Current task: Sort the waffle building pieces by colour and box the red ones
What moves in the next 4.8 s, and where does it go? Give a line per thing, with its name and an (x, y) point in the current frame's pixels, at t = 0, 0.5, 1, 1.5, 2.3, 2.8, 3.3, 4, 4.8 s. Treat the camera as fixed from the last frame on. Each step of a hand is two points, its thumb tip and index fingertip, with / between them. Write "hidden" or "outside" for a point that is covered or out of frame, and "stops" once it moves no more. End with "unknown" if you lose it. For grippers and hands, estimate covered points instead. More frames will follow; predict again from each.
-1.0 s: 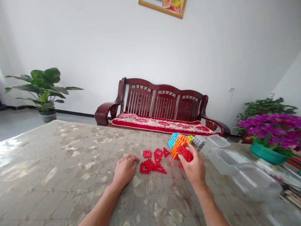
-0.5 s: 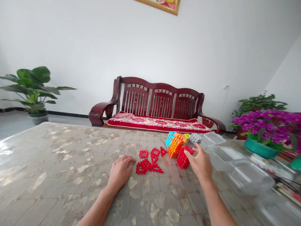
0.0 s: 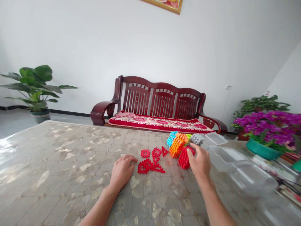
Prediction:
red square waffle piece: (157, 153) (157, 153) (156, 154) (156, 155) (159, 157) (158, 158) (163, 159) (164, 158) (159, 165)
right hand: (190, 149)/(191, 145) (160, 160)/(158, 153) (160, 154)/(153, 148) (159, 154)/(152, 153) (164, 153)/(158, 150) (161, 155)/(155, 155) (165, 164)/(161, 155) (163, 161)/(163, 152) (154, 171)/(154, 158)

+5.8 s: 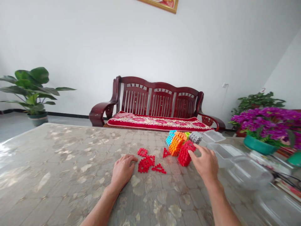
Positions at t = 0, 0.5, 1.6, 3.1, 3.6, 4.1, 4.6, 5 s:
red square waffle piece: (142, 153) (142, 153) (142, 151) (189, 146) stops
red square waffle piece: (146, 163) (146, 163) (146, 163) (146, 163) (146, 163) (145, 162) (154, 153) (162, 157)
left hand: (132, 164)/(137, 162) (132, 164)/(137, 162) (127, 163)/(133, 157) stops
right hand: (191, 151)/(194, 145) (190, 150)/(192, 146) (143, 153)/(144, 148) (189, 148)/(197, 140) (186, 148)/(188, 141) (151, 168)/(144, 155) (157, 155)/(154, 148) (163, 163)/(163, 152)

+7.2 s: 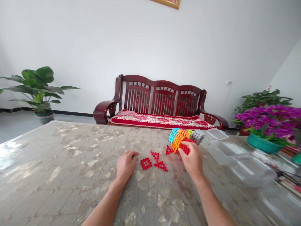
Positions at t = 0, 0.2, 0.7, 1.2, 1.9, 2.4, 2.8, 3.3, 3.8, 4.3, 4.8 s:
red square waffle piece: (146, 163) (146, 163) (145, 164) (151, 154) (143, 155) (165, 150) (164, 153) (163, 153) (191, 144) stops
right hand: (181, 148)/(182, 144) (162, 158)/(160, 152) (142, 171)/(145, 164) (159, 153)/(156, 153) (143, 158)/(142, 153) (164, 155)/(163, 144) (165, 158)/(165, 147) (164, 158)/(165, 148) (191, 148)/(197, 143) (191, 146)/(197, 142) (188, 146)/(190, 140)

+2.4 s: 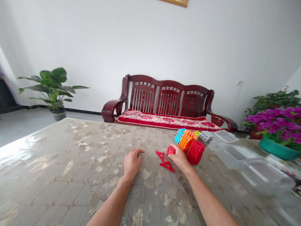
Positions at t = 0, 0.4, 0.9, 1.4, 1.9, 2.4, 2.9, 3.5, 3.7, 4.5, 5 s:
red square waffle piece: (171, 150) (169, 153) (168, 153) (198, 145) (199, 145) (198, 146) (199, 144) stops
red triangle waffle piece: (175, 150) (175, 150) (175, 150) (175, 150) (175, 150) (175, 150) (174, 150) (168, 151) (167, 153) (168, 155) (166, 157)
right hand: (170, 155)/(169, 144) (170, 158)/(171, 147) (170, 158)/(171, 148) (199, 149)/(204, 144) (198, 147)/(204, 144) (195, 147)/(198, 141) (173, 154)/(173, 149) (169, 154)/(171, 150) (169, 155)/(171, 153) (174, 158)/(172, 155) (172, 157)/(172, 158)

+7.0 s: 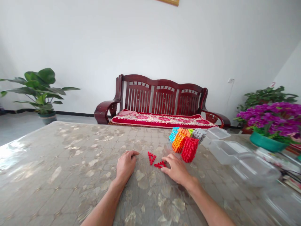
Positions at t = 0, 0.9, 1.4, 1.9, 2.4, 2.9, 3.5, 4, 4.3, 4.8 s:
red triangle waffle piece: (160, 164) (164, 162) (163, 164) (169, 158) (193, 139) stops
red triangle waffle piece: (151, 158) (151, 158) (151, 158) (151, 158) (151, 158) (151, 158) (151, 158) (153, 166) stops
right hand: (163, 169)/(161, 161) (173, 160)/(167, 157) (170, 160)/(168, 162) (177, 155)/(175, 155) (202, 139)/(200, 140) (201, 137)/(199, 138) (156, 160)/(155, 155) (156, 157)/(157, 155) (160, 163)/(156, 163) (160, 163)/(158, 164)

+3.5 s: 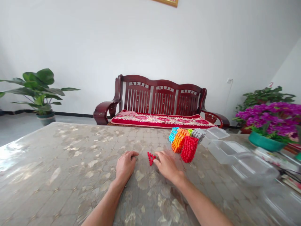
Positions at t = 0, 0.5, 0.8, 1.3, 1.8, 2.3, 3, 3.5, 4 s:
red triangle waffle piece: (151, 158) (153, 167) (154, 167) (153, 166) (185, 141) (193, 138) stops
left hand: (133, 159)/(138, 156) (133, 159)/(138, 156) (133, 158)/(138, 156) (132, 159)/(137, 156) (133, 158)/(137, 156) (132, 159)/(137, 156) (132, 159)/(137, 156) (137, 160)/(139, 155) (141, 161)/(141, 152)
right hand: (155, 160)/(154, 156) (155, 157)/(156, 155) (160, 163)/(156, 164) (160, 163)/(158, 164) (191, 142)/(188, 143) (199, 137)/(197, 138) (175, 157)/(171, 156) (164, 163)/(161, 163) (164, 165)/(159, 164)

